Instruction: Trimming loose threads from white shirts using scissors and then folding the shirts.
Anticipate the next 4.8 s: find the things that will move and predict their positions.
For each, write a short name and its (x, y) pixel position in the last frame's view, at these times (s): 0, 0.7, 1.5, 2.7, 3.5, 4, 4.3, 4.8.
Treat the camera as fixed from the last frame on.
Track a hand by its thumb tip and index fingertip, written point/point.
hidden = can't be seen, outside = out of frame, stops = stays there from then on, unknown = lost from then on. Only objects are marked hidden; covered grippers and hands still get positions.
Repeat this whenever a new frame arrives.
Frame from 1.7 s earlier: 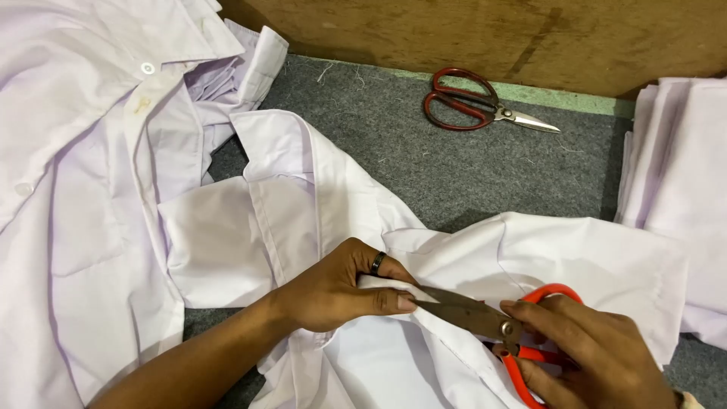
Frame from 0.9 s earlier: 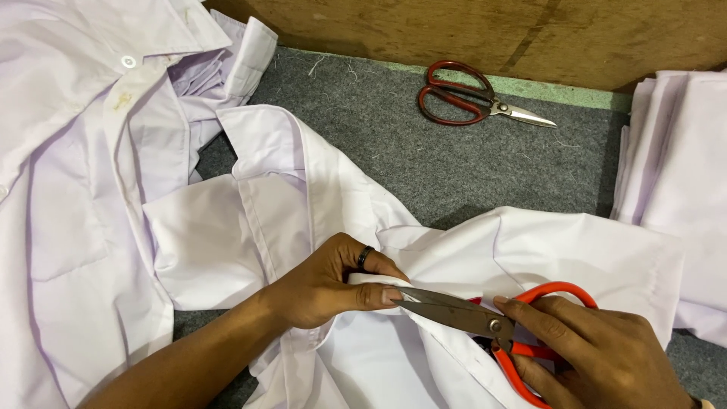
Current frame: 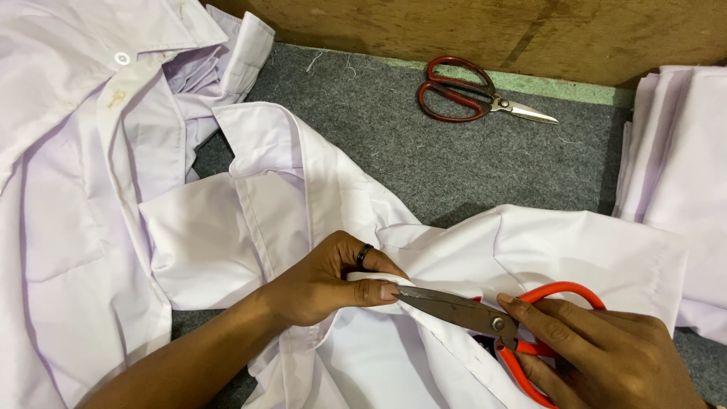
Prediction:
large scissors with bright red handles: (501, 325) (516, 315) (556, 279) (480, 301) (534, 304) (491, 321) (499, 328) (502, 331)
white shirt with flag patch and black badge: (377, 261) (378, 259) (369, 260) (350, 254) (349, 261) (355, 259) stops
left hand: (394, 294)/(408, 293) (397, 291)/(407, 290) (288, 159)/(297, 138) (201, 142)/(189, 162) (364, 301)/(350, 260) (360, 259)/(351, 280) (370, 299)/(352, 305) (364, 302)/(355, 310)
right hand: (523, 355)/(513, 302) (530, 348)/(522, 291) (547, 307)/(567, 261) (457, 358)/(482, 290) (530, 337)/(505, 285) (508, 357)/(507, 301) (529, 361)/(518, 303) (531, 368)/(518, 308)

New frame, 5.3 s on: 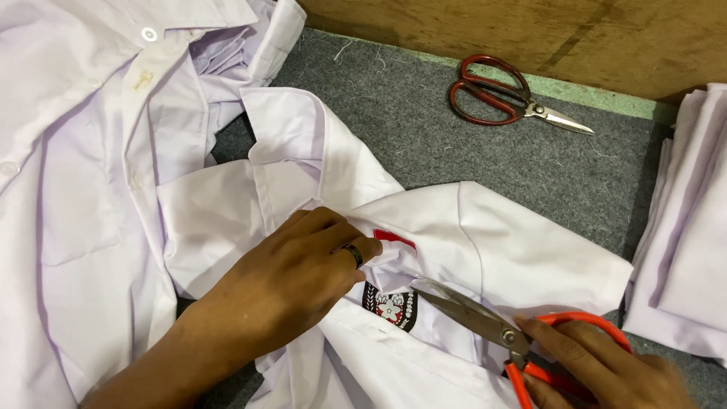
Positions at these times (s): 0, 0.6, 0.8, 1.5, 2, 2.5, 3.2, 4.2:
large scissors with bright red handles: (511, 339) (502, 364) stops
left hand: (368, 270)/(370, 258) (388, 306)/(365, 268) (393, 310)/(367, 270) (395, 318)/(367, 280) (399, 319)/(364, 274) (399, 319)/(364, 274) (401, 324)/(370, 278) (404, 328)/(371, 279)
right hand: (533, 369)/(539, 319) (530, 389)/(515, 338) (522, 390)/(515, 338) (524, 390)/(514, 340) (528, 389)/(516, 340) stops

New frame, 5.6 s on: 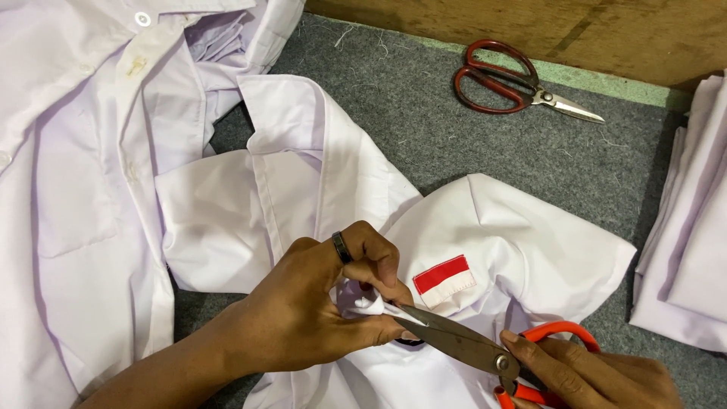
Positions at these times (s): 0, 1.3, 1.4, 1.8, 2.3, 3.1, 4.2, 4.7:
large scissors with bright red handles: (503, 362) (504, 362) (504, 363) (529, 360) (654, 305) (529, 358) (527, 367) (522, 373)
left hand: (399, 329)/(411, 308) (399, 329)/(405, 308) (404, 331)/(409, 312) (414, 335)/(384, 283) (406, 311)/(405, 278) (409, 307)/(415, 296) (413, 318)/(421, 315) (414, 326)/(423, 320)
right hand: (527, 380)/(515, 335) (526, 382)/(515, 336) (525, 383)/(515, 335) (548, 377)/(540, 336) (661, 332)/(616, 271) (557, 395)/(536, 334) (556, 403)/(531, 337) (561, 405)/(526, 344)

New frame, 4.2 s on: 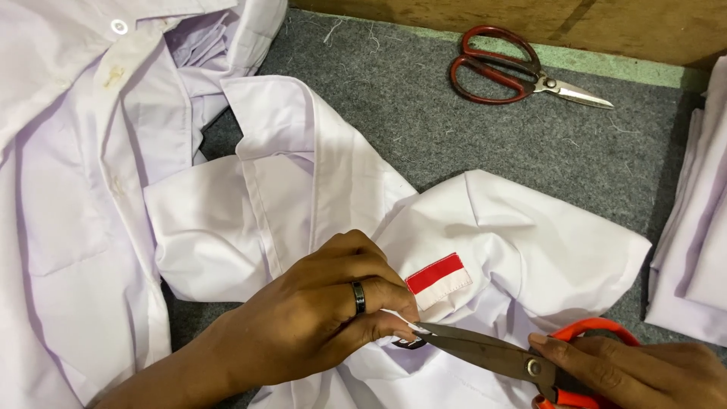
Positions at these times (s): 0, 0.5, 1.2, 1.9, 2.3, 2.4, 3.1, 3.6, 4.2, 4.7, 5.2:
large scissors with bright red handles: (535, 368) (530, 374) (528, 378) (530, 379) (529, 376) (528, 376) outside outside (700, 255) outside outside
white shirt with flag patch and black badge: (389, 258) (391, 257) (395, 258) (394, 259) (393, 260) (394, 260) (387, 271) (399, 275) (390, 279) (389, 291) (371, 260)
left hand: (407, 326)/(417, 322) (409, 335)/(419, 327) (414, 340)/(423, 337) (414, 341)/(425, 329) (413, 337)/(423, 334) (413, 337)/(423, 338) (361, 253)/(340, 250) (390, 289)/(386, 270) (363, 396)/(367, 402) (266, 173)/(247, 177) (243, 136)/(260, 123)
right hand: (567, 406)/(538, 338) (572, 408)/(534, 345) outside/(534, 346) outside/(537, 349) outside/(533, 346) outside/(533, 345) outside/(712, 225) outside (610, 293)/(688, 242) outside outside

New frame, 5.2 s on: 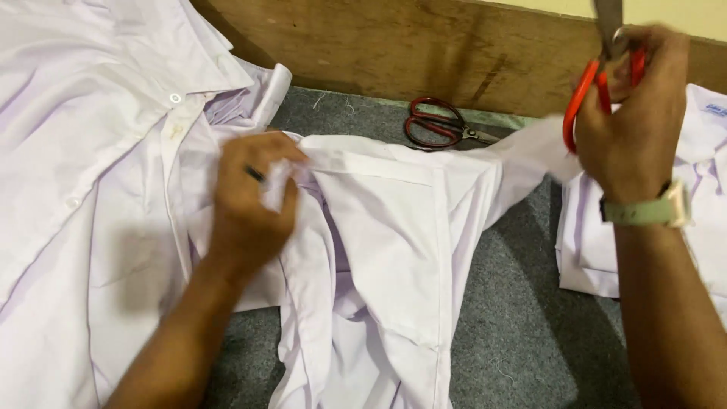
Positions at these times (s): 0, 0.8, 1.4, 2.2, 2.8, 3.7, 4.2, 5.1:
large scissors with bright red handles: (609, 51) (507, 209) (502, 233) (453, 322) (448, 300) (449, 301) (454, 294) (452, 294)
white shirt with flag patch and black badge: (369, 250) (377, 237) (373, 238) (380, 233) (365, 211) (354, 212) (354, 213) (359, 217)
left hand: (282, 165)/(296, 156) (447, 342)/(436, 310) (366, 233)/(365, 178) (417, 298)/(411, 246) (372, 246)/(398, 251) (353, 264)/(382, 253) (360, 262)/(390, 245) (375, 259)/(395, 250)
right hand: (604, 90)/(621, 44) (491, 229)/(494, 202) (450, 286)/(489, 229) (460, 295)/(435, 296) (455, 315)/(448, 277) (455, 312)/(449, 276) (459, 304)/(459, 269) (455, 303)/(455, 268)

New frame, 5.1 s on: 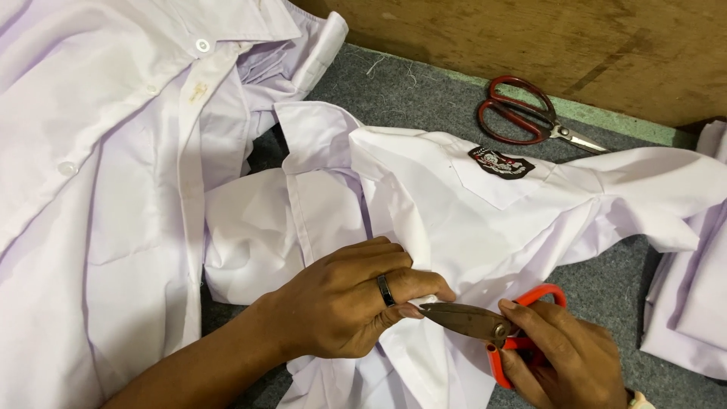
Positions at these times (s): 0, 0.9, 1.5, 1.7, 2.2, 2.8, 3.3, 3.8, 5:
left hand: (421, 296)/(450, 291) (414, 309)/(435, 285) (418, 314)/(407, 319) (420, 316)/(411, 316) (416, 317)/(397, 321) (419, 320)/(401, 318) (421, 330)/(396, 308) (400, 308)/(392, 314) (407, 309)/(402, 331)
right hand: (502, 343)/(511, 302) (509, 352)/(508, 307) (499, 358)/(498, 316) (500, 357)/(501, 316) (498, 356)/(496, 312) stops

